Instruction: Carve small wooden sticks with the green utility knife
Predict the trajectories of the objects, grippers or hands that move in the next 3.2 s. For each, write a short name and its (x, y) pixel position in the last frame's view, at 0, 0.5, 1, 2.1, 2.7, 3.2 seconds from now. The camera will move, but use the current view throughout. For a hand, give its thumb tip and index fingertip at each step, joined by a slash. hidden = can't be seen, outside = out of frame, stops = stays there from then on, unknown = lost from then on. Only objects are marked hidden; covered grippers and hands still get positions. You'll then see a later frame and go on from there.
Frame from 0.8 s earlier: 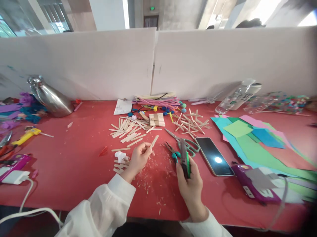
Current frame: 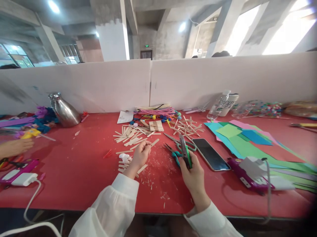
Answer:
green utility knife: (186, 153) (185, 154) (185, 153) (172, 162) (172, 165) (172, 166)
left hand: (151, 146)/(151, 148) (149, 145)/(148, 150) (154, 145)/(154, 146) (155, 145)/(154, 148) (159, 151)/(157, 150) (157, 152)/(157, 144)
right hand: (181, 158)/(184, 152) (180, 159)/(183, 153) (181, 158)/(183, 152) (173, 166)/(170, 153) (173, 169)/(168, 156) (172, 171)/(169, 158)

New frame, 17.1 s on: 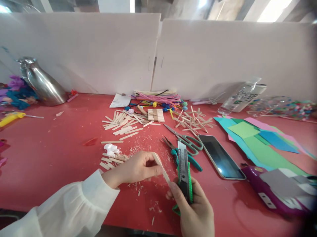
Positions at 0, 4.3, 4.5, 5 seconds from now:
green utility knife: (184, 176) hidden (177, 191) (189, 187)
small flat wooden stick: (162, 170) (164, 150) (163, 150) (161, 154)
left hand: (165, 171)/(159, 173) (157, 157)/(154, 162) (157, 158)/(155, 162) (154, 159)/(153, 164)

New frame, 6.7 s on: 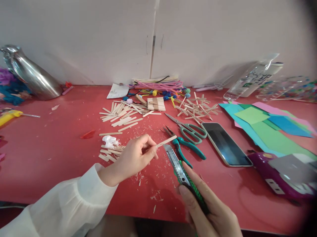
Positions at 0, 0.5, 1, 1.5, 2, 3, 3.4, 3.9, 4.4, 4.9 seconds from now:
green utility knife: (184, 180) (184, 181) (182, 181) (182, 180) (192, 180) (180, 184) (183, 175) (199, 170) (196, 151) (183, 153)
small flat wooden stick: (164, 142) (165, 143) (165, 140) (165, 142) (166, 144) (163, 144) (163, 146) (167, 146) (172, 160) (168, 153)
left hand: (157, 147)/(154, 153) (156, 148)/(155, 153) (155, 147)/(153, 153) (154, 148)/(153, 154) (157, 147)/(154, 153) (155, 149)/(154, 153) (155, 150)/(154, 156) (157, 145)/(154, 152) (164, 160)/(163, 164) (161, 157)/(162, 161)
right hand: (185, 188)/(182, 166) (186, 186)/(181, 164) (185, 186)/(183, 165) (183, 186)/(182, 165) (189, 189)/(192, 166) (186, 190)/(175, 167) (191, 193)/(175, 168) (192, 175)/(191, 165) (184, 154)/(185, 155) (173, 158)/(175, 153)

